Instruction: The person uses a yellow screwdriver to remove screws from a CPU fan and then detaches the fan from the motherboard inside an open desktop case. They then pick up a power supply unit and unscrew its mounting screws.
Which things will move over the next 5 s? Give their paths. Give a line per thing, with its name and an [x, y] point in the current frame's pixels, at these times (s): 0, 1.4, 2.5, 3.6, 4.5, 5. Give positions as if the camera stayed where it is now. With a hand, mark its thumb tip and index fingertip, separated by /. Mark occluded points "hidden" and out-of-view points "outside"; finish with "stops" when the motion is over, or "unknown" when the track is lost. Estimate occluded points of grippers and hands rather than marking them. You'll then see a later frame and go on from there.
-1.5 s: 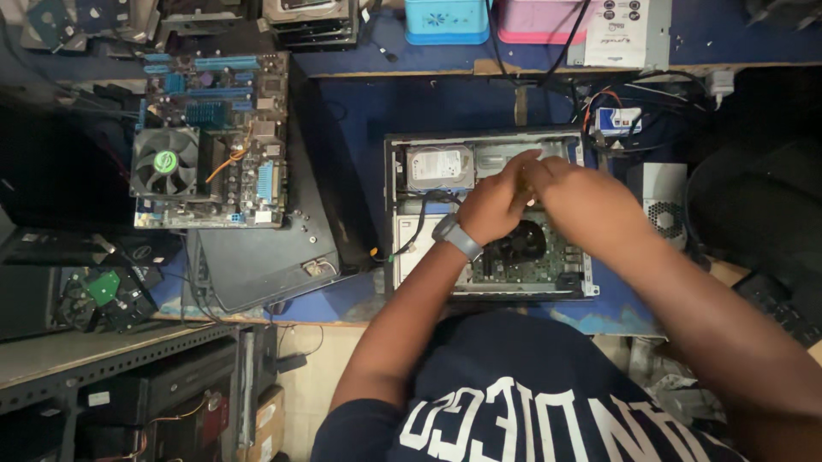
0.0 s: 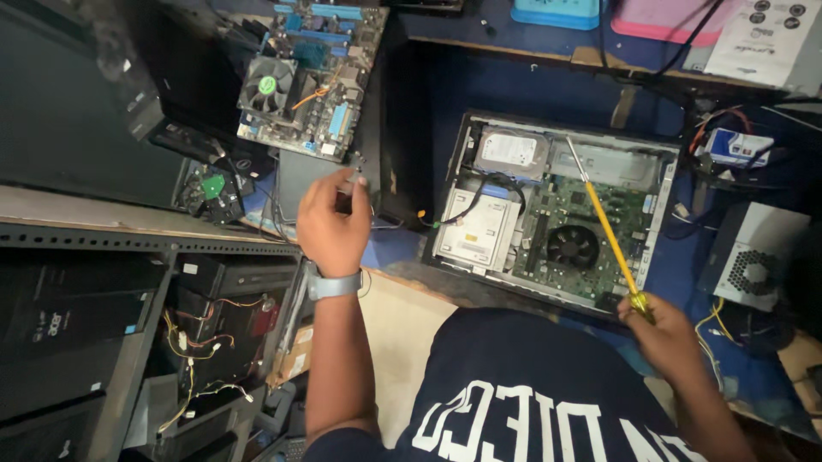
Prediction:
yellow screwdriver: [611, 239] [567, 282] [617, 278] [649, 218] [643, 215] [637, 216]
left hand: [358, 180]/[350, 173] [476, 190]/[486, 190] [463, 199]/[473, 199] [504, 267]/[505, 264] stops
right hand: [628, 314]/[621, 308] [601, 332]/[603, 349] [693, 336]/[701, 318] [662, 237]/[671, 218] [654, 231]/[660, 214] [647, 236]/[654, 216]

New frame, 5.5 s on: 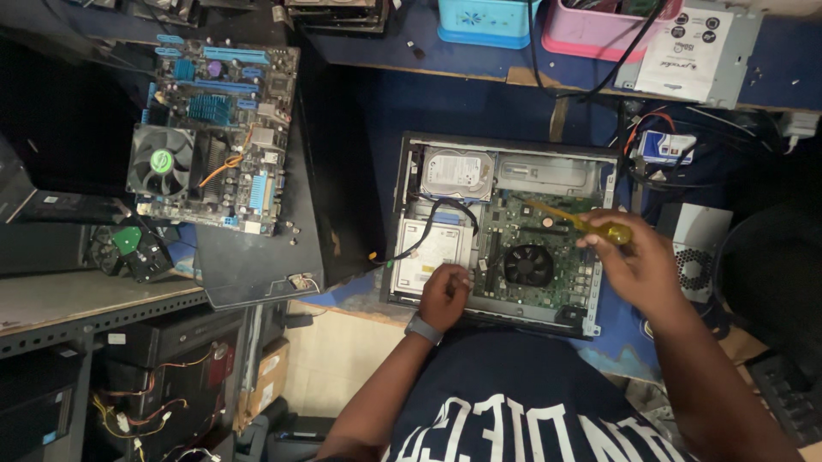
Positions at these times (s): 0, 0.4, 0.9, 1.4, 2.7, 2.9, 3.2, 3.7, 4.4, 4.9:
yellow screwdriver: [578, 222] [579, 222] [566, 200] [532, 164] [538, 165] [541, 173] [534, 173] [527, 165] [614, 299] [392, 252]
left hand: [464, 280]/[464, 274] [464, 281]/[464, 276] [500, 245]/[495, 223] [537, 170]/[532, 160] [538, 173]/[540, 119] [552, 179]/[559, 159] [538, 166]/[536, 144] [528, 162]/[532, 151] [535, 286]/[539, 272] [339, 285]/[336, 274]
right hand: [594, 239]/[595, 221] [592, 239]/[595, 220] [542, 208]/[565, 185] [554, 183]/[541, 148] [539, 163]/[544, 137] [555, 161]/[570, 147] [559, 174]/[551, 152] [540, 167]/[544, 152] [678, 323]/[683, 301] [576, 322]/[579, 300]

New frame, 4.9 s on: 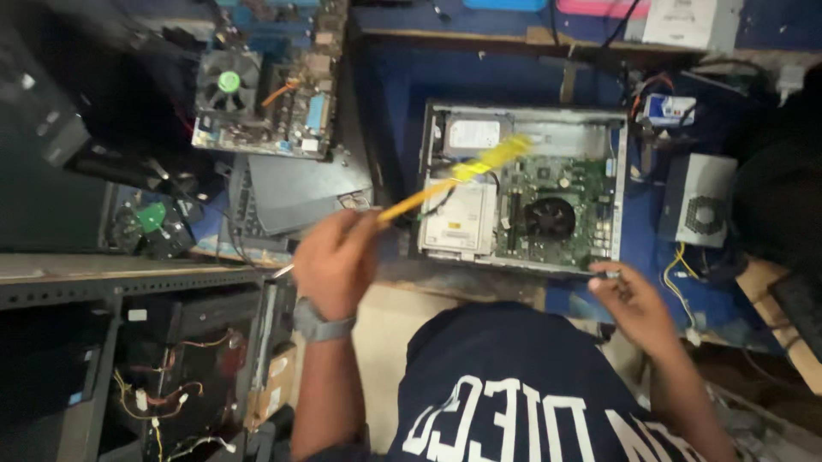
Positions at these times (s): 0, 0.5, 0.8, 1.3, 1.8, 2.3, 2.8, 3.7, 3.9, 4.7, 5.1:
yellow screwdriver: [424, 196] [539, 253] [623, 265] [577, 247] [575, 242] [573, 236] [547, 248] [545, 233] [569, 244] [565, 239] [551, 223]
left hand: [373, 230]/[372, 216] [458, 270]/[470, 260] [543, 264]/[552, 252] [538, 248]/[547, 240] [539, 246]/[546, 239] [539, 250]/[543, 240] [542, 258]/[554, 247] [543, 247]/[544, 241] [549, 252]/[550, 243] [542, 255]/[549, 242] [541, 244]/[545, 231]
right hand: [590, 289]/[591, 270] [606, 282]/[599, 250] [641, 267]/[657, 247] [565, 254]/[588, 226] [561, 252]/[582, 222] [571, 239]/[573, 219] [556, 237]/[585, 258] [548, 207]/[556, 239] [541, 234]/[563, 234] [548, 222]/[555, 245] [543, 220]/[548, 219]

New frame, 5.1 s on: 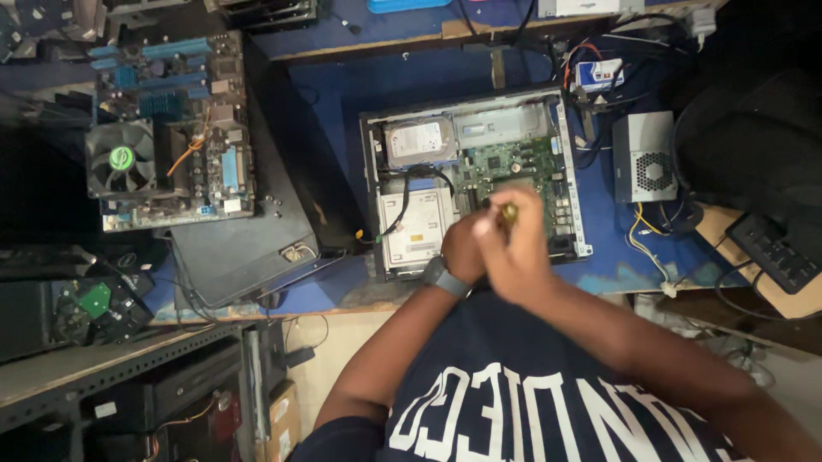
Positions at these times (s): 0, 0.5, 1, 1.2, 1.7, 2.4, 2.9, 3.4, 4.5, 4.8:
yellow screwdriver: [506, 214] [502, 214] [508, 219] [516, 200] [487, 223] [494, 221] [485, 220] [479, 222] [482, 242] [476, 237]
left hand: [504, 232]/[504, 219] [501, 230]/[505, 221] [506, 235]/[514, 223] [497, 225]/[503, 211] [494, 234]/[495, 229] [489, 235]/[486, 225] [479, 235]/[474, 226] [473, 242]/[470, 230] [479, 244]/[469, 229] [473, 249]/[479, 234]
right hand: [493, 221]/[500, 215] [500, 184]/[509, 218] [515, 215]/[542, 227] [488, 204]/[499, 204] [477, 209]/[497, 230] [482, 235]/[494, 223] [473, 235]/[483, 225] [477, 237]/[485, 225] [490, 256]/[478, 222] [499, 255]/[481, 215]

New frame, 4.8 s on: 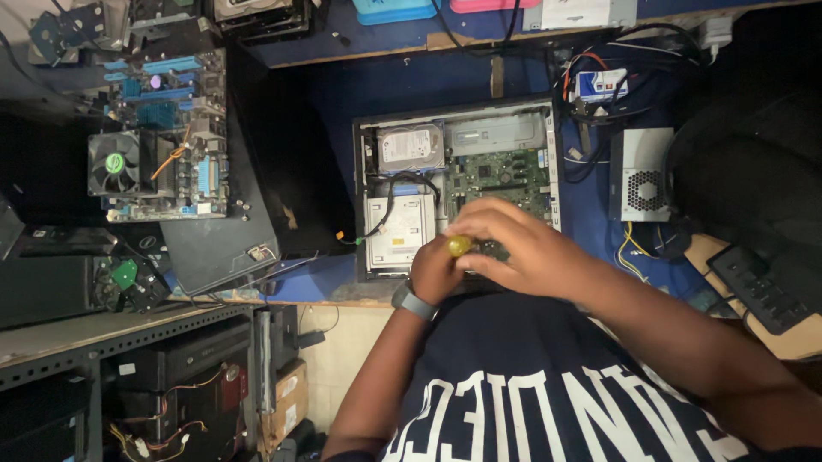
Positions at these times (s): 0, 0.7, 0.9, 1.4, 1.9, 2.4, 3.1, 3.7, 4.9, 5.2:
yellow screwdriver: [459, 245] [475, 246] [489, 263] [510, 282] [516, 207] [513, 200] [513, 197] [484, 186] [495, 174] [477, 199]
left hand: [465, 254]/[471, 240] [478, 253]/[475, 236] [471, 265]/[483, 248] [487, 274]/[498, 252] [480, 218]/[490, 201] [487, 213]/[498, 197] [491, 212]/[496, 199] [488, 205]/[490, 191] [485, 198]/[484, 186] [483, 213]/[482, 205]
right hand: [465, 266]/[448, 227] [467, 261]/[467, 220] [491, 275]/[478, 242] [499, 292]/[493, 261] [518, 215]/[502, 181] [513, 207]/[500, 176] [500, 204]/[496, 179] [467, 156]/[469, 172] [473, 164]/[479, 175] [466, 192]/[492, 203]

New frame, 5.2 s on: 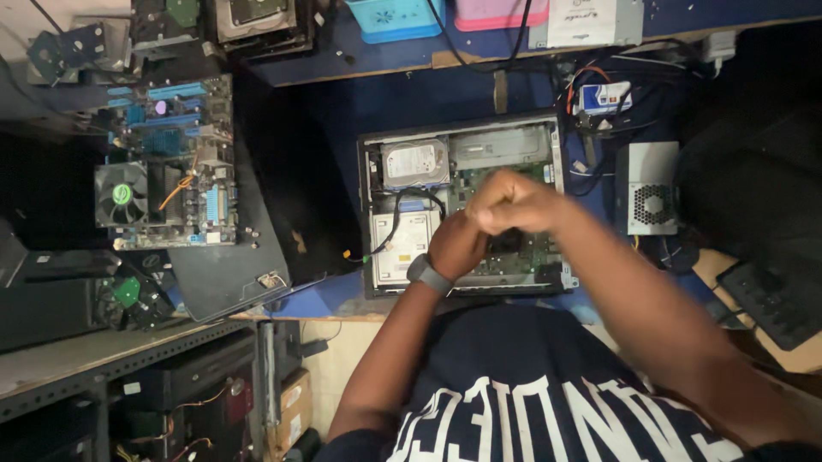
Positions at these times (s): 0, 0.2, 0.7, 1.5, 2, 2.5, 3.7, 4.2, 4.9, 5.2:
yellow screwdriver: [483, 213] [477, 193] hidden hidden [505, 199] hidden [572, 183] [565, 188] [557, 183] [552, 194]
left hand: [488, 225]/[487, 217] [483, 212]/[482, 207] [500, 222]/[506, 214] [512, 231]/[516, 222] [498, 225]/[498, 215] [514, 220]/[519, 211] [558, 199]/[553, 191] [554, 207]/[554, 195] [546, 201]/[558, 185] [548, 211]/[556, 200]
right hand: [475, 210]/[500, 220] [467, 176]/[471, 197] [506, 190]/[535, 213] [523, 193]/[550, 219] [501, 183]/[511, 184] [509, 201]/[523, 217] [585, 149]/[580, 161] [577, 150]/[582, 193] [562, 157]/[565, 161] [551, 163]/[567, 195]

